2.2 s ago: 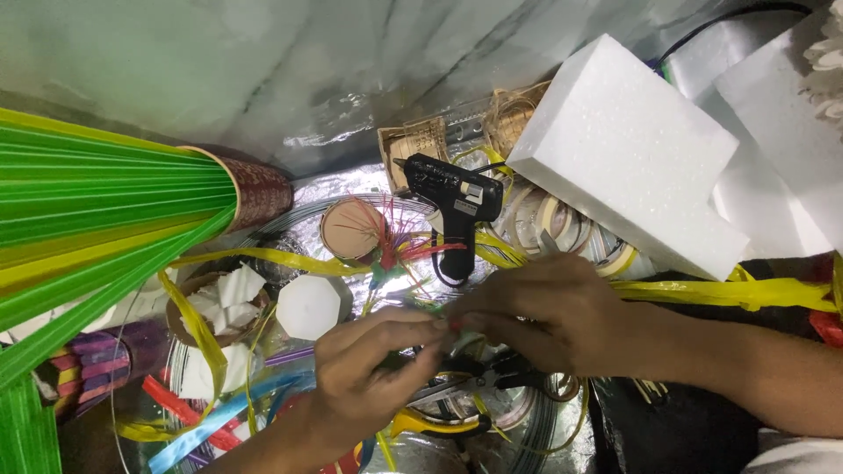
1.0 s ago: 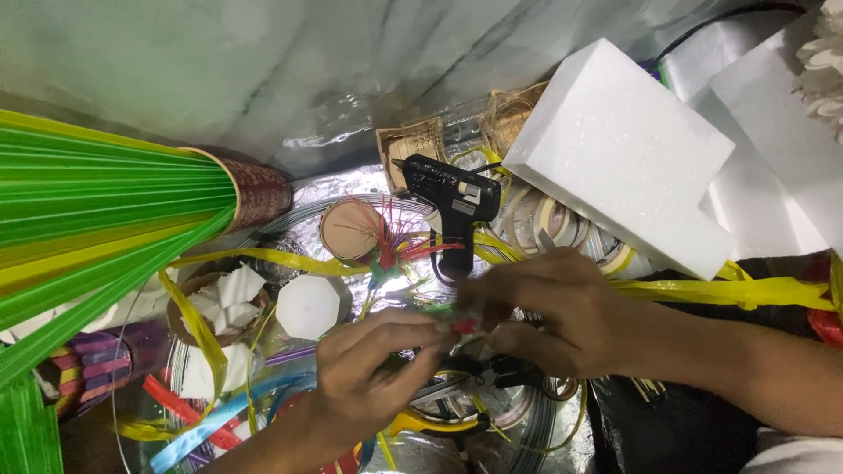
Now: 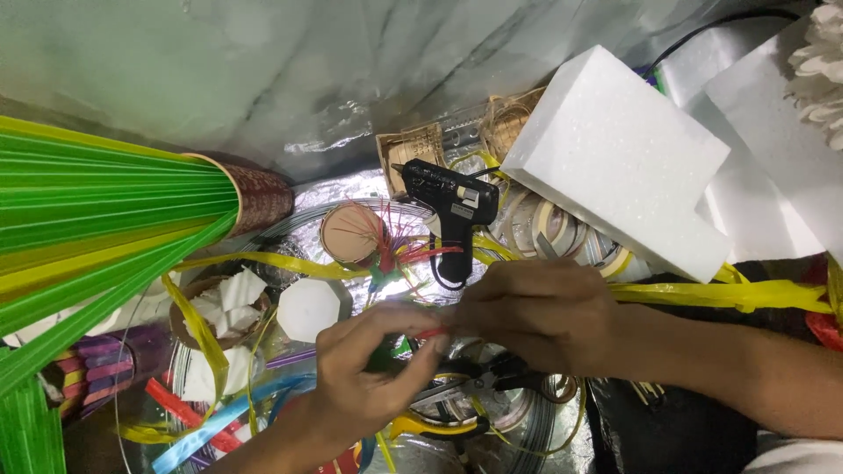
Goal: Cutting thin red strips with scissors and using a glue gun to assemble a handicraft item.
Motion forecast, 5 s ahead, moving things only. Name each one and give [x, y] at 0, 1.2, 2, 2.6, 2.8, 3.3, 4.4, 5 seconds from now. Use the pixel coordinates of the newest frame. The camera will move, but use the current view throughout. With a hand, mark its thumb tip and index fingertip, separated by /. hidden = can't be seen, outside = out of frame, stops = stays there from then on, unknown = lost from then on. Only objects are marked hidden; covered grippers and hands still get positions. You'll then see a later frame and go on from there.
small red ribbon piece: [432, 333] [450, 316] [444, 324] [441, 322] [440, 321] hidden [452, 319] [442, 330]
left hand: [441, 338]/[437, 323] [439, 329]/[431, 322] [442, 329]/[437, 325] [436, 329]/[434, 321] [436, 332]/[437, 325] [440, 332]/[438, 306] [439, 329]/[437, 319] [440, 339]/[427, 296]
right hand: [470, 326]/[448, 319] [468, 366]/[449, 277] [474, 330]/[458, 316] [463, 342]/[451, 293] [470, 328]/[453, 310] [478, 333]/[456, 322] [491, 322]/[453, 241] [467, 332]/[459, 314]

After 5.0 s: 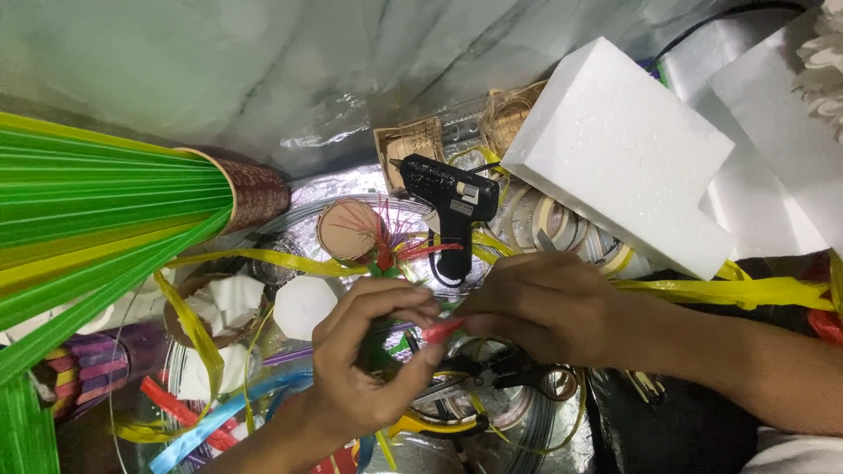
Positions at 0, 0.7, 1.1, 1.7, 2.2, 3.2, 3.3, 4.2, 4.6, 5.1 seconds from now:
small red ribbon piece: [441, 329] [436, 331] [434, 345] [446, 328] [443, 329] [413, 326] [410, 325] stops
left hand: [439, 338]/[426, 295] [445, 338]/[423, 286] [457, 345]/[453, 327] [454, 345]/[435, 302] [448, 342]/[422, 284] [430, 333]/[430, 321] [428, 331]/[428, 318] stops
right hand: [466, 331]/[458, 314] [463, 339]/[455, 317] [464, 342]/[491, 352] [475, 306]/[484, 298] [473, 324]/[472, 317] [488, 307]/[515, 336] [480, 325]/[483, 329] [493, 294]/[538, 324] [496, 281]/[494, 295] [485, 308]/[492, 313]

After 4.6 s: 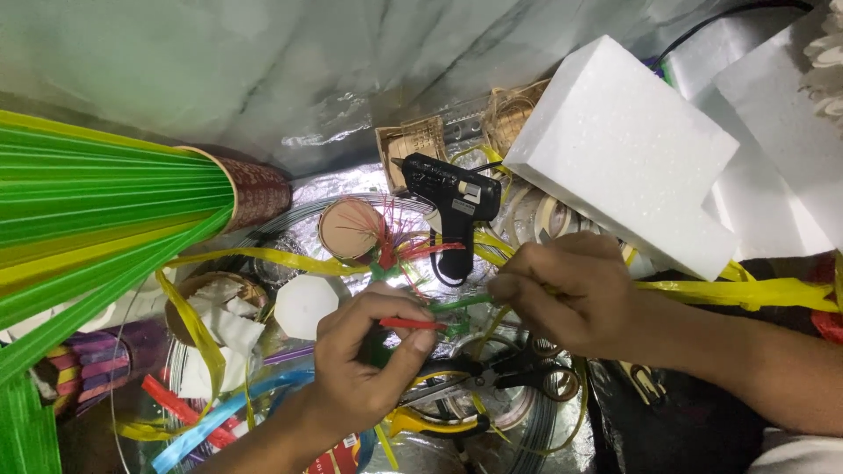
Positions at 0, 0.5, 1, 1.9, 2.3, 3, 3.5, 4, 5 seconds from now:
small red ribbon piece: [411, 324] [408, 324] [404, 323] [412, 325] [428, 336] [403, 329] [414, 320] [425, 317] [482, 321]
left hand: [426, 328]/[426, 318] [423, 329]/[424, 317] [419, 327]/[420, 315] [432, 328]/[429, 313] [449, 333]/[443, 307] [429, 330]/[429, 317] [440, 339]/[418, 295] [436, 336]/[405, 275] [451, 348]/[426, 274]
right hand: [497, 282]/[495, 295] [487, 309]/[494, 314] [475, 324]/[449, 311] [458, 350]/[447, 316] [466, 324]/[459, 322] [457, 336]/[450, 312] [458, 325]/[454, 307] [460, 321]/[451, 307] [465, 337]/[458, 329]

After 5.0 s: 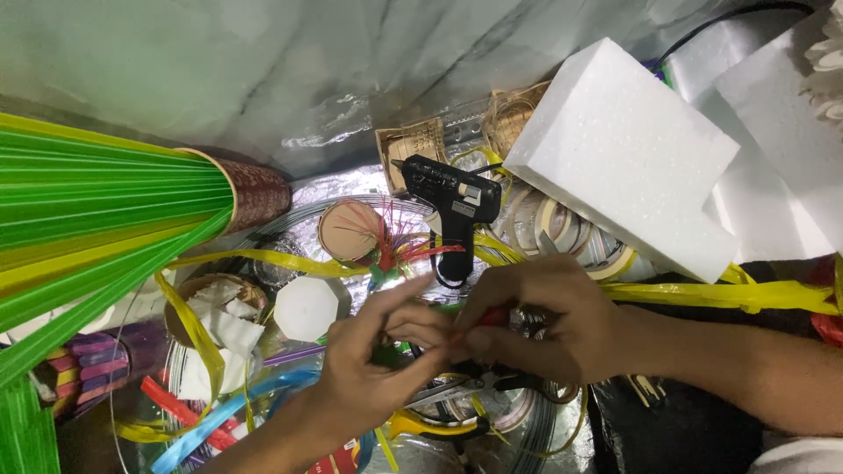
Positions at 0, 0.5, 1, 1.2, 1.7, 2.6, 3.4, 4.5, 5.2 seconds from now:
small red ribbon piece: [482, 323] [466, 333] [446, 346] [450, 338] [434, 329] [438, 345] [462, 329] [472, 335] [460, 337]
left hand: [451, 350]/[426, 276] [437, 336]/[434, 328] [418, 334]/[404, 373] [419, 327]/[424, 351] [439, 333]/[439, 319] [403, 330]/[406, 363] [415, 331]/[429, 324] [405, 333]/[411, 325] [418, 332]/[425, 338]
right hand: [465, 339]/[458, 331] [462, 350]/[461, 326] [450, 373]/[452, 335] [457, 369]/[456, 321] [466, 335]/[464, 322] [505, 301]/[490, 322] [506, 332]/[479, 299] [470, 346]/[473, 337] [462, 344]/[465, 324]

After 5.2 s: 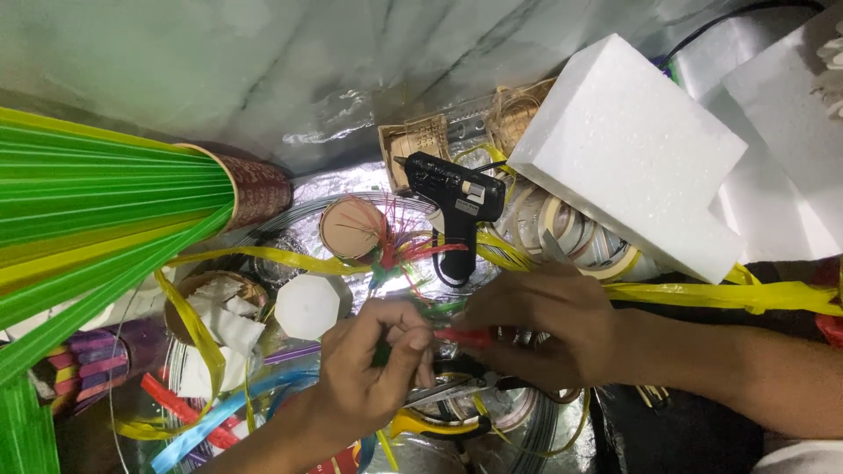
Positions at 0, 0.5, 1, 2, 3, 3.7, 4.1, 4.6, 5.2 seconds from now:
small red ribbon piece: [462, 337] [468, 333] [472, 315] [460, 334] [457, 343] [448, 331] [441, 345] [433, 362] [423, 349]
left hand: [420, 332]/[428, 338] [454, 334]/[452, 330] [459, 342]/[458, 320] [443, 338]/[443, 318] [445, 340]/[444, 328] [451, 341]/[446, 329] [451, 340]/[449, 327] [447, 359]/[438, 353] [423, 344]/[421, 344]
right hand: [464, 344]/[468, 324] [473, 341]/[469, 325] [465, 333]/[476, 301] [465, 328]/[465, 316] [465, 330]/[469, 332] [464, 327]/[470, 322] [469, 329]/[474, 331] [465, 355]/[459, 356] [470, 351]/[477, 345]

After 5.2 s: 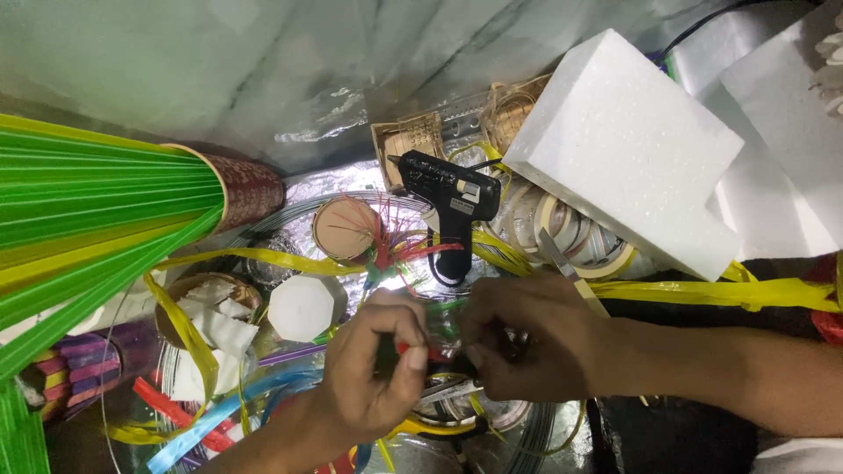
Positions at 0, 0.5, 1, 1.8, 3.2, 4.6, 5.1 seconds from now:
small red ribbon piece: [419, 352] [434, 341] [448, 332] hidden [461, 350] hidden hidden
left hand: [419, 347]/[417, 346] [433, 340]/[436, 331] [437, 337]/[429, 325] [435, 336]/[420, 324] [435, 340]/[425, 320] [434, 321]/[437, 302] [439, 328]/[440, 306]
right hand: [467, 353]/[473, 347] [456, 355]/[454, 324] [456, 337]/[457, 323] [466, 333]/[459, 330] [458, 337]/[461, 328] [445, 323]/[447, 310] [451, 319]/[456, 322]

